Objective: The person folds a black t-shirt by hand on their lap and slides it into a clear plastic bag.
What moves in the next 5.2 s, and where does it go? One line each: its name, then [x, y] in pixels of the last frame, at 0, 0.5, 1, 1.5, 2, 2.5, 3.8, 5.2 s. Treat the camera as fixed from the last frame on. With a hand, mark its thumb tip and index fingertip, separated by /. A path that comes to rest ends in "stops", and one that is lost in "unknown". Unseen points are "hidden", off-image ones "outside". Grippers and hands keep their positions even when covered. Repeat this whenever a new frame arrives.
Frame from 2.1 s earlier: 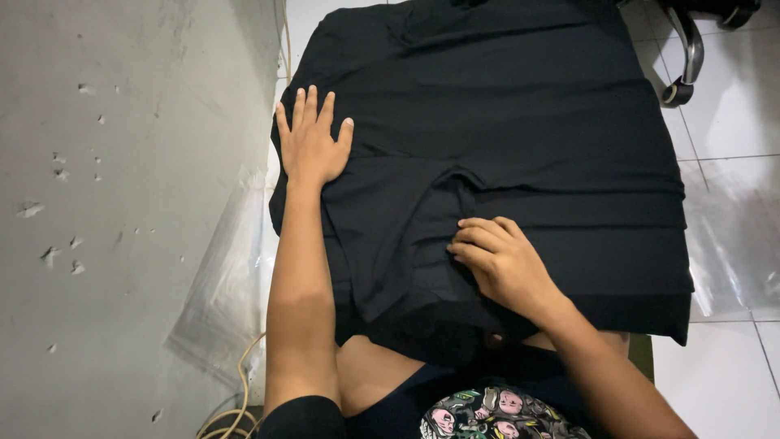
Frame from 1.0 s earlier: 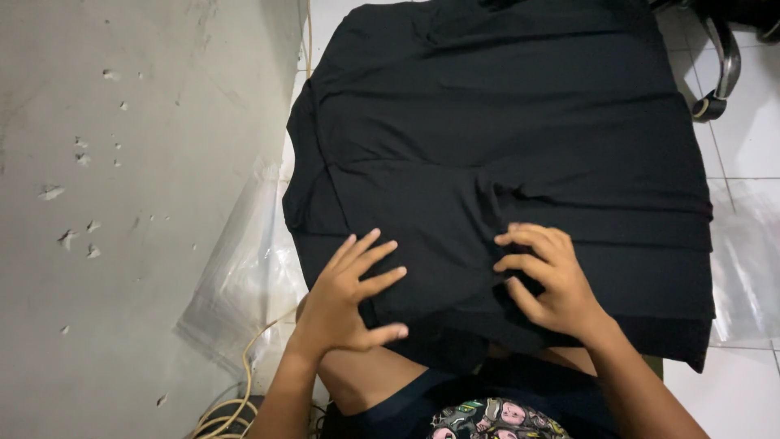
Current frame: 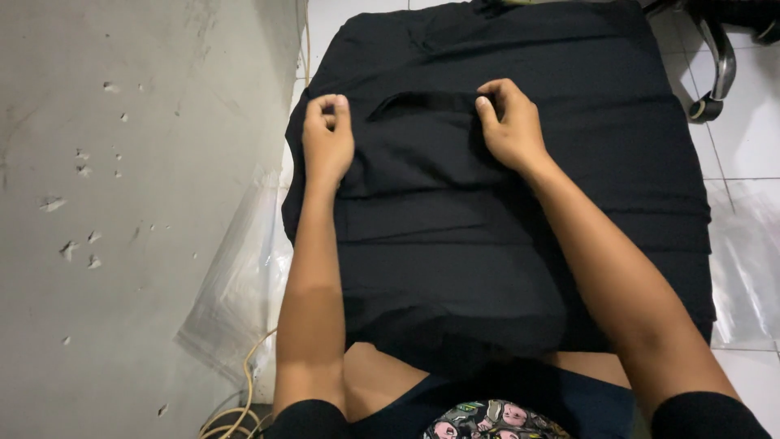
black t-shirt: [481, 159] [472, 156] [487, 156] [490, 156] [504, 147] [502, 149] [527, 156] [510, 167]
left hand: [340, 98]/[338, 101] [345, 166]/[354, 143] [328, 112]/[314, 106] [305, 97]/[299, 85] [340, 80]/[334, 61] [505, 204]/[518, 196] [521, 197]/[526, 203] [586, 226]/[583, 180]
right hand: [481, 100]/[480, 94] [485, 148]/[483, 119] [372, 207]/[366, 169] [371, 194]/[360, 188] [487, 209]/[489, 167] [588, 211]/[581, 194] [747, 234]/[742, 219] [614, 177]/[639, 135]

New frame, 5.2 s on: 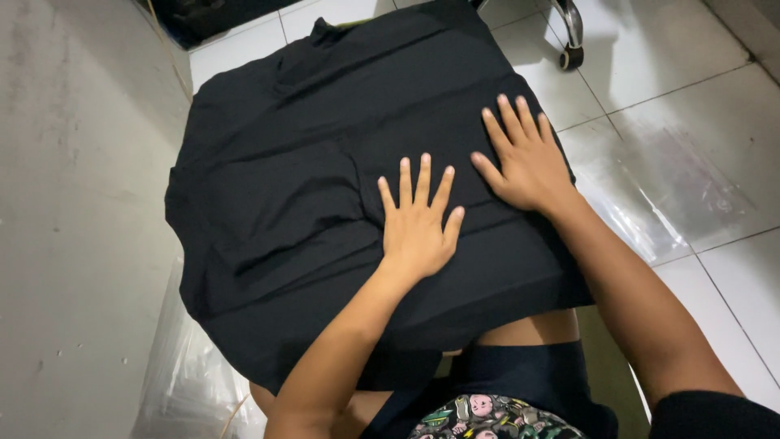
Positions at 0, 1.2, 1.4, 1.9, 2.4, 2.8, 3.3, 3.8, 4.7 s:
black t-shirt: [384, 177] [386, 171] [388, 169] [379, 174] [384, 169] [373, 171] [371, 176] stops
left hand: [463, 211]/[450, 169] [551, 182]/[551, 142] [566, 187]/[569, 156] [566, 186]/[569, 155] [569, 219]/[575, 186] [437, 98]/[476, 99] [458, 124]/[433, 108] [432, 147]/[399, 114] [462, 124]/[433, 104]
right hand: [475, 157]/[486, 112] [538, 256]/[559, 217] [579, 235]/[578, 215] [620, 158]/[599, 167] [612, 122]/[611, 124] [515, 157]/[518, 115] [487, 197]/[475, 159] [449, 144]/[453, 91] [453, 151]/[453, 95]

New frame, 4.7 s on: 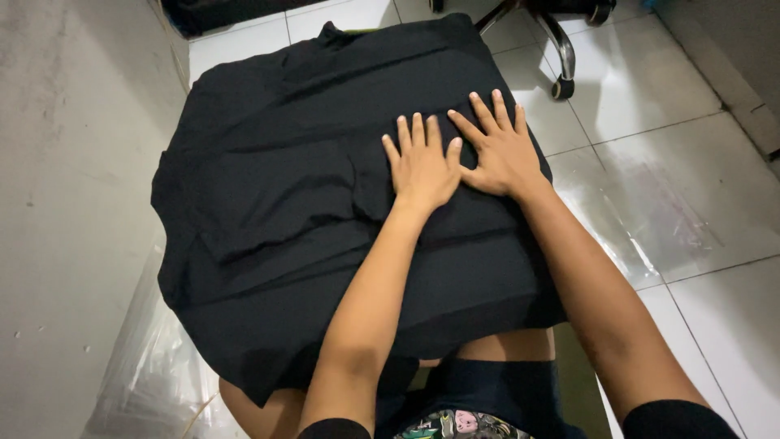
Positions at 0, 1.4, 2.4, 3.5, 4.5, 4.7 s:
black t-shirt: [360, 183] [371, 185] [366, 193] [369, 188] [378, 184] [378, 184]
left hand: [458, 141]/[431, 120] [463, 223]/[442, 175] [267, 250]/[256, 232] [219, 262]/[218, 262] [269, 185]/[230, 161] [269, 183]/[231, 160]
right hand: [447, 167]/[451, 114] [454, 138]/[478, 98] [494, 206]/[520, 174] [389, 208]/[392, 210] [295, 222]/[296, 168] [298, 212]/[294, 163]

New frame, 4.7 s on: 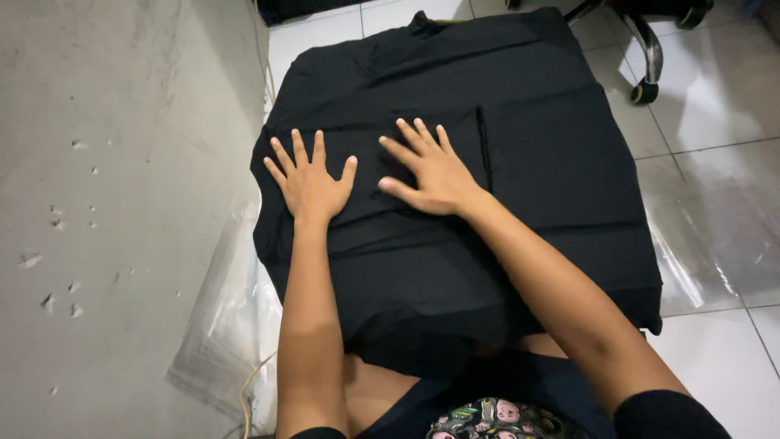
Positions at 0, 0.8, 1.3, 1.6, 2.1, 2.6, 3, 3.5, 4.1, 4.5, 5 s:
black t-shirt: [457, 168] [451, 170] [455, 169] [436, 174] [381, 178] [355, 187] [345, 183] [354, 188] [352, 189] [350, 189] [445, 187]
left hand: [353, 158]/[319, 135] [354, 159]/[318, 132] [334, 152]/[312, 129] [447, 157]/[443, 132] [360, 137]/[348, 144] [283, 166]/[275, 162] [285, 174]/[256, 145] [348, 172]/[328, 149] [358, 184]/[354, 167] [425, 266]/[388, 179] [428, 255]/[460, 196]
right hand: [381, 187]/[380, 141] [537, 127]/[545, 103] [607, 134]/[609, 135] [543, 123]/[553, 92] [397, 162]/[387, 132] [346, 221]/[347, 156] [340, 233]/[340, 159] [373, 199]/[383, 137] [407, 210]/[413, 169] [419, 162]/[409, 155] [523, 210]/[517, 154]

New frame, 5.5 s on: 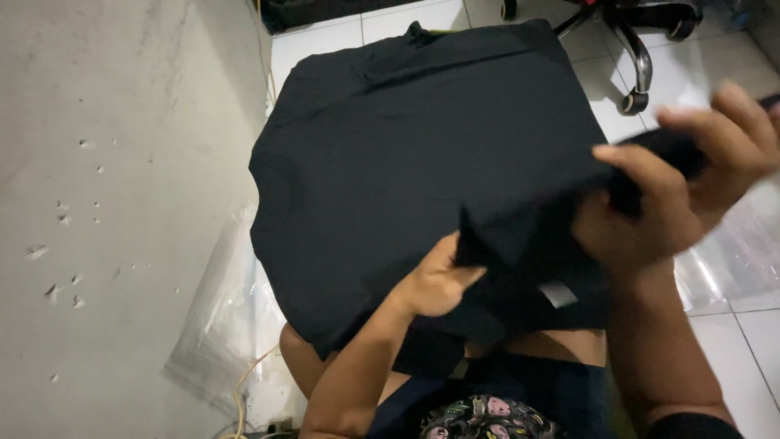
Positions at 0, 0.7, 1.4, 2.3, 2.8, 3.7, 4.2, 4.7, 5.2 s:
black t-shirt: [548, 232] [472, 203] [468, 198] [472, 190] [481, 195] [472, 192] stops
left hand: [485, 268]/[476, 275] [428, 195]/[434, 195] [396, 133]/[382, 138] [416, 209]/[408, 203] [424, 241]/[422, 238] [401, 138]/[379, 130] [383, 117]/[384, 111] [462, 129]/[454, 104] [430, 152]/[410, 127]
right hand: [606, 170]/[599, 147] [443, 126]/[446, 100] [504, 108]/[517, 104] [551, 206]/[561, 193] [570, 227]/[570, 234] [527, 119]/[530, 119] [513, 87]/[519, 96] [462, 125]/[464, 93] [498, 141]/[509, 114]

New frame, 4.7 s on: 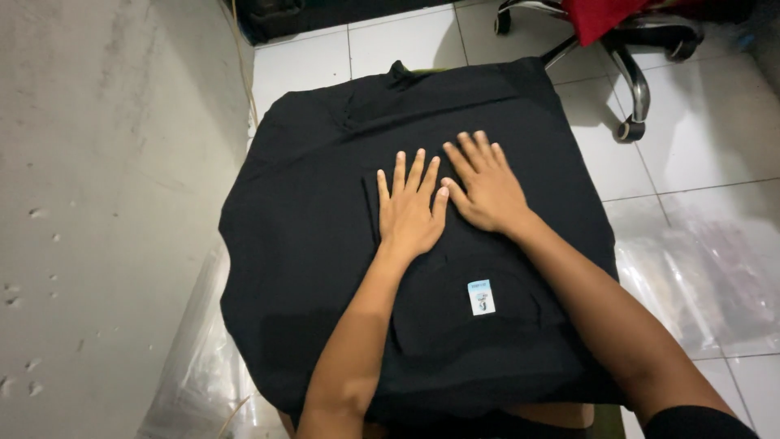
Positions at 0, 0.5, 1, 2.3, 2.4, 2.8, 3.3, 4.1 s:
clear plastic bag: hidden hidden hidden [662, 295] [658, 295] [666, 302] [694, 338] [401, 298]
left hand: [445, 190]/[437, 160] [409, 217]/[390, 185] [406, 310]/[387, 272] [381, 335]/[362, 299] [379, 338]/[361, 299] [385, 335]/[373, 301] [478, 358]/[475, 335] [322, 239]/[312, 236]
right hand: [445, 182]/[448, 147] [483, 202]/[495, 169] [525, 302]/[535, 257] [586, 340]/[596, 327] [589, 340]/[601, 329] [614, 358]/[607, 363] [719, 353]/[701, 362] [552, 267]/[550, 252]

